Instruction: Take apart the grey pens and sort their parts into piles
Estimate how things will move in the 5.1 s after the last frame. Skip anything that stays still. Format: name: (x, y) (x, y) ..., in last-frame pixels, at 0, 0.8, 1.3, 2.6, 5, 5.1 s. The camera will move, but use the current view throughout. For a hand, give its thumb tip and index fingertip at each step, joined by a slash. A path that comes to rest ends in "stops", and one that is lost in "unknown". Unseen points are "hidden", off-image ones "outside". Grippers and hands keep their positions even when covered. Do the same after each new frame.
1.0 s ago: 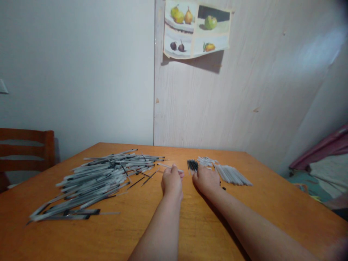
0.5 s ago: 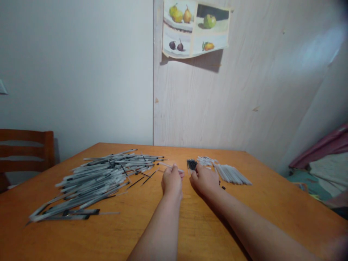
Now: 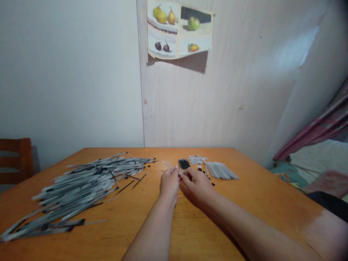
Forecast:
translucent empty pen barrel: (173, 169) (221, 168) (222, 170) hidden hidden hidden
right hand: (183, 176)/(184, 181) (225, 174)/(228, 179) (225, 174)/(227, 178) (215, 178)/(219, 186) (208, 180)/(211, 187) (208, 180)/(211, 187)

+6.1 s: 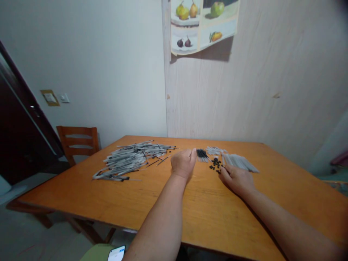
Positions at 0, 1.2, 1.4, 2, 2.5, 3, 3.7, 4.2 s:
left hand: (194, 150)/(191, 159) (143, 154)/(143, 160) (129, 159)/(129, 163) (125, 168)/(128, 167) (124, 170)/(126, 170) (124, 170)/(126, 170) (126, 171)/(127, 170) (127, 171)/(127, 170)
right hand: (222, 169)/(226, 176) (217, 176)/(223, 182) unknown

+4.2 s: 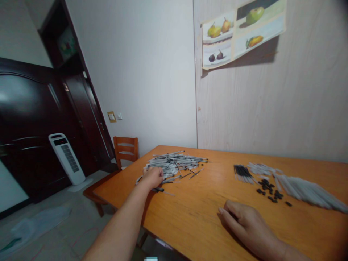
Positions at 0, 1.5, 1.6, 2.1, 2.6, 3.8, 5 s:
grey pen with translucent barrel: (148, 172) (215, 175) (225, 175) (231, 179) (244, 191) (257, 194) (262, 197)
translucent pen cap: hidden (208, 159) (216, 160) (224, 162) (248, 171) (263, 179) (265, 181)
small black pen tip: hidden (222, 192) (233, 192) (237, 200) (241, 208) hidden hidden
left hand: (162, 178)/(162, 178) (211, 159)/(208, 163) (219, 158)/(216, 163) (226, 166)/(229, 167) (251, 176)/(252, 179) (270, 186)/(263, 192) (270, 187)/(264, 193)
right hand: (222, 212)/(232, 225) (235, 192)/(234, 202) (237, 189)/(235, 201) (234, 188)/(237, 201) (265, 171)/(258, 179) stops

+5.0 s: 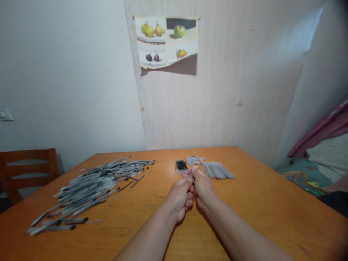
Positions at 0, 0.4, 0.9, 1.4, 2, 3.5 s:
grey pen with translucent barrel: (190, 188) (188, 198) (175, 193) (172, 188) (173, 188) (172, 184)
translucent pen cap: (192, 174) (198, 170) (207, 166) (201, 160) (197, 158) hidden
small black pen tip: hidden hidden (176, 207) (173, 203) (174, 203) (175, 199)
left hand: (194, 179)/(191, 185) (195, 183)/(195, 185) (178, 175)/(181, 175) (173, 173)/(176, 173) (173, 173)/(176, 173) (172, 172)/(174, 171)
right hand: (193, 166)/(189, 174) (202, 161)/(198, 167) (211, 159)/(206, 163) (202, 157)/(203, 160) (198, 159)/(198, 161) (185, 174)/(189, 182)

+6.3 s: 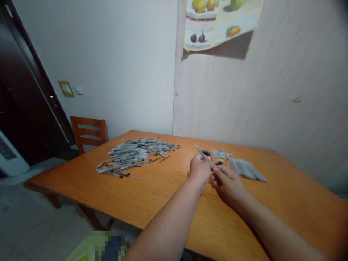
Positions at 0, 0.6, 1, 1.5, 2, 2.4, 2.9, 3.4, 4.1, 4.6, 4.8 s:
grey pen with translucent barrel: (205, 157) (203, 161) (204, 160) (203, 160) (203, 160) (204, 161) (203, 161) (201, 161) (194, 158) stops
small black pen tip: hidden (213, 171) (214, 170) (213, 171) (214, 169) (215, 171) (215, 169) (214, 170) (230, 165) (222, 171) (222, 172)
right hand: (214, 168)/(213, 173) (212, 170)/(214, 174) (216, 166)/(212, 176) (211, 169)/(214, 175) (218, 164)/(213, 175) (211, 168)/(215, 173) (217, 164)/(214, 175) (212, 169)/(216, 172) (230, 165)/(233, 169) (223, 171)/(224, 173) (224, 171)/(224, 172)

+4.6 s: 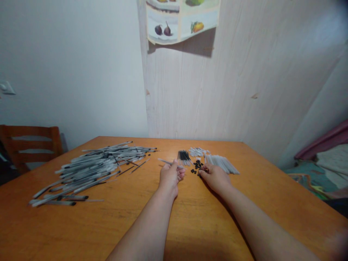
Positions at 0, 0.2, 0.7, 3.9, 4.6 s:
grey pen with translucent barrel: (171, 164) (171, 164) (174, 164) (180, 159) (225, 156)
right hand: (201, 172)/(201, 173) (201, 171)/(202, 172) (193, 171)/(191, 176) (189, 167)/(188, 171) (230, 164)/(231, 169)

